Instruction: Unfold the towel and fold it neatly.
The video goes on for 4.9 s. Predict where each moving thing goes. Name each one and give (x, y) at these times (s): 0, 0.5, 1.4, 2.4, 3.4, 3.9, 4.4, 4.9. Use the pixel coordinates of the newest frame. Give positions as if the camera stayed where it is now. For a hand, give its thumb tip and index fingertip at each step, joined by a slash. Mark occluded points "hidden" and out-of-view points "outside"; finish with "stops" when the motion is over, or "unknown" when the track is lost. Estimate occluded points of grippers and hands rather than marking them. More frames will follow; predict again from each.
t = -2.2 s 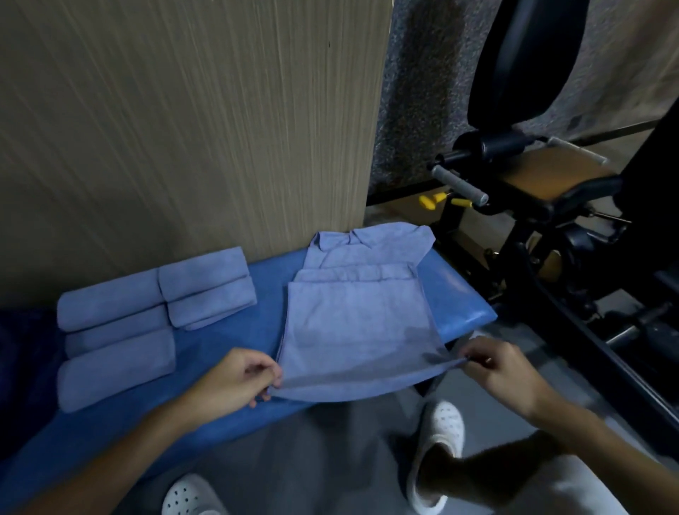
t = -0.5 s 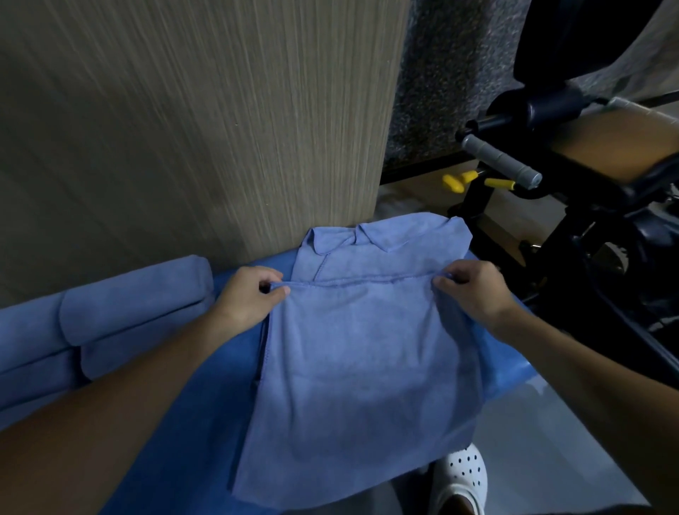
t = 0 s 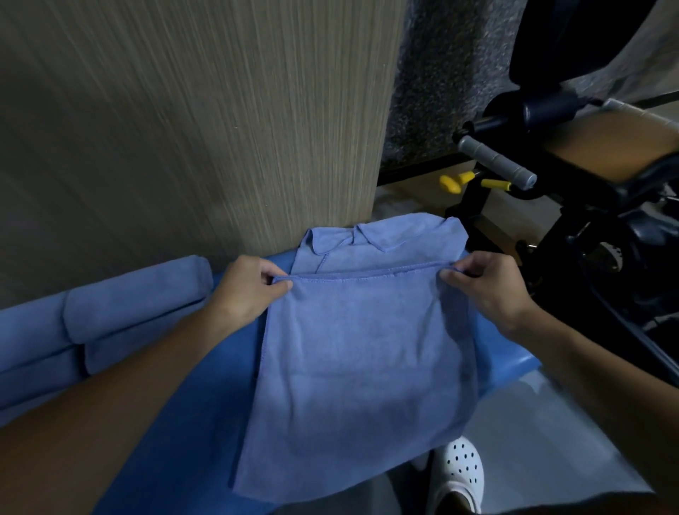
light blue towel: (363, 377) (388, 365) (465, 346) (444, 308) (419, 274) (419, 229) (394, 404) (410, 337)
left hand: (288, 283)/(292, 284) (226, 232)/(234, 245) (106, 133)/(142, 126) (25, 39)/(52, 42) (138, 105)/(148, 108) (200, 205)/(206, 203) (241, 461)/(245, 464) (243, 271)/(241, 276)
right hand: (440, 271)/(453, 276) (558, 225)/(560, 241) outside outside outside (633, 197)/(629, 211) (574, 441)/(580, 463) (582, 261)/(596, 271)

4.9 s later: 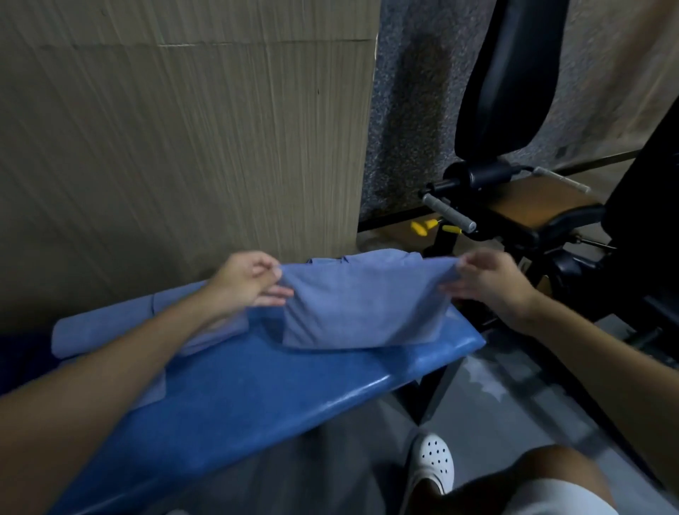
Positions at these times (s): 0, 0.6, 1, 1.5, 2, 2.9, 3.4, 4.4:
light blue towel: (366, 305) (363, 275) (360, 361) (358, 344) (356, 341) (356, 340) (355, 341) (363, 340)
left hand: (279, 272)/(279, 274) (267, 274)/(270, 276) (269, 386)/(268, 390) (286, 309)/(288, 315) (290, 307)/(287, 309) (287, 350)/(284, 335) (277, 355)/(271, 343) (340, 336)/(345, 314)
right hand: (455, 267)/(458, 270) (456, 264)/(451, 270) (457, 377)/(460, 390) (430, 308)/(427, 315) (418, 306)/(420, 314) (427, 337)/(436, 327) (429, 349)/(440, 337) (421, 311)/(429, 302)

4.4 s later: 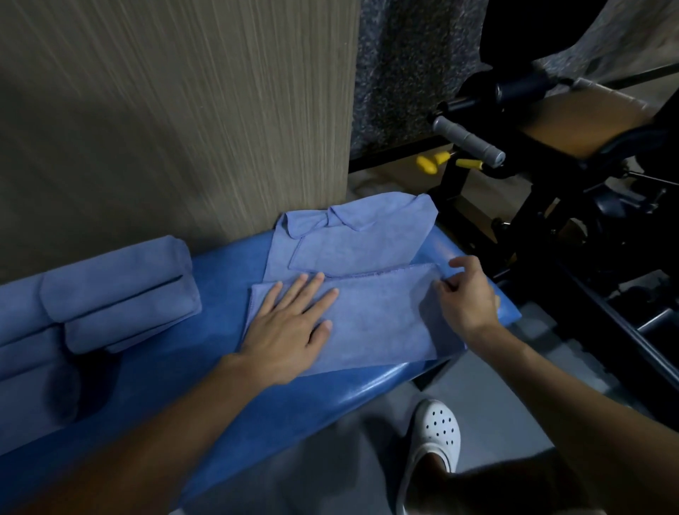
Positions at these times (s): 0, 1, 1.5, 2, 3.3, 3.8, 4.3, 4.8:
light blue towel: (359, 321) (367, 322) (351, 322) (348, 325) (314, 355) (325, 343) (333, 337) (333, 336)
left hand: (328, 320)/(334, 285) (352, 320)/(346, 281) (292, 314)/(284, 278) (288, 299)/(273, 282) (304, 268)/(287, 263) (312, 270)/(300, 268) (308, 261)/(300, 262) (307, 262)/(302, 254)
right hand: (438, 279)/(449, 265) (400, 306)/(409, 277) (417, 299)/(445, 285) (431, 335)/(441, 338) (354, 276)/(376, 267) (365, 259)/(367, 254) (359, 251)/(360, 241) (362, 266)/(372, 264)

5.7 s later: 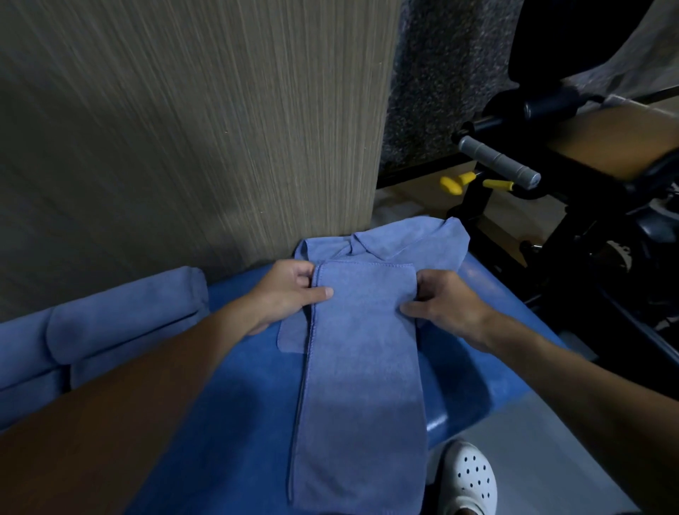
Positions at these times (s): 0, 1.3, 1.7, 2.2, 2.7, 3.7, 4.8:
light blue towel: (361, 382) (364, 390) (365, 391) (369, 358) (373, 383) (368, 346) (303, 413)
left hand: (332, 292)/(335, 282) (316, 324)/(323, 330) (340, 339)/(331, 297) (334, 313)/(335, 287) (329, 381)/(336, 355) (339, 346)/(341, 305) (290, 440)/(292, 378)
right hand: (394, 311)/(398, 300) (410, 314)/(410, 328) (392, 332)/(401, 291) (393, 307)/(395, 277) (399, 382)/(407, 352) (399, 345)/(408, 316) (336, 429)/(338, 346)

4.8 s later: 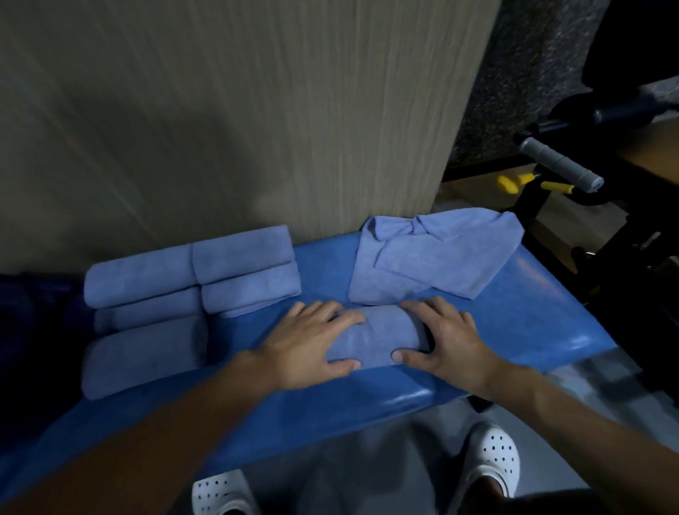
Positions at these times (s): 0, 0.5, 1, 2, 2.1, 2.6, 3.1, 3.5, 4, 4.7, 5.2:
light blue towel: (377, 336) (264, 331) (246, 329) stops
light blue towel with logo: (433, 253) (433, 253) (433, 253) (454, 285) (466, 293) (451, 306) (415, 296) (411, 296) (445, 295) (444, 259) (453, 246)
left hand: (358, 362)/(360, 319) (254, 360)/(268, 329) (228, 357)/(242, 332) (374, 294)/(374, 300) (388, 293)/(386, 290) (397, 274)/(397, 276) (394, 316)/(381, 329) (395, 318)/(371, 330) (359, 246)/(356, 262) (328, 148)/(315, 180) (325, 180)/(323, 182)
right hand: (396, 357)/(397, 301) (286, 342)/(301, 289) (269, 331)/(289, 291) (471, 304)/(488, 327) (465, 314)/(477, 334) (497, 300)/(499, 309) (495, 311)/(513, 261) (492, 294)/(507, 301) (540, 235)/(539, 258) (596, 168)/(591, 188) (645, 151)/(640, 165)

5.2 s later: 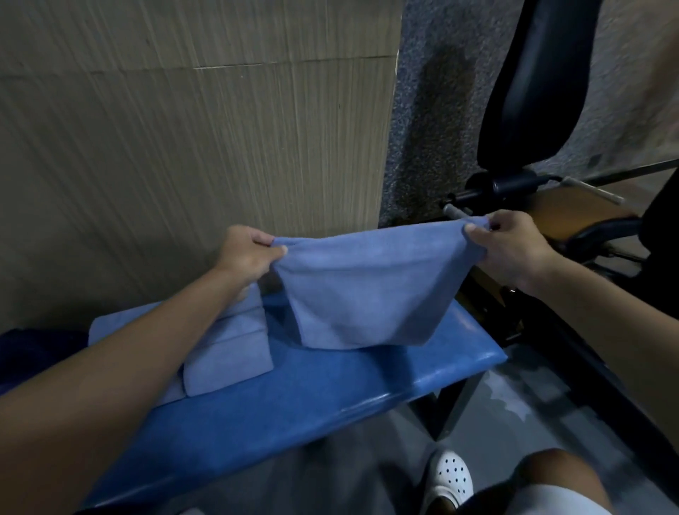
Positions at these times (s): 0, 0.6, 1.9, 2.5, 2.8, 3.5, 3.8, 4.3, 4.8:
light blue towel with logo: (371, 287) (373, 278) (377, 263) (378, 211) (376, 281) (369, 361) stops
left hand: (283, 247)/(281, 249) (277, 217)/(275, 201) (287, 201)/(289, 200) (290, 157)/(293, 159) (299, 282)/(303, 287) (326, 329)/(331, 325) (321, 302)/(321, 300) (322, 299)/(318, 301) (313, 311)/(307, 307)
right hand: (464, 226)/(464, 234) (466, 213)/(470, 199) (482, 204)/(482, 213) (481, 164)/(477, 169) (471, 286)/(465, 286) (418, 328)/(417, 335) (422, 298)/(421, 298) (425, 298)/(419, 297) (423, 297)/(424, 301)

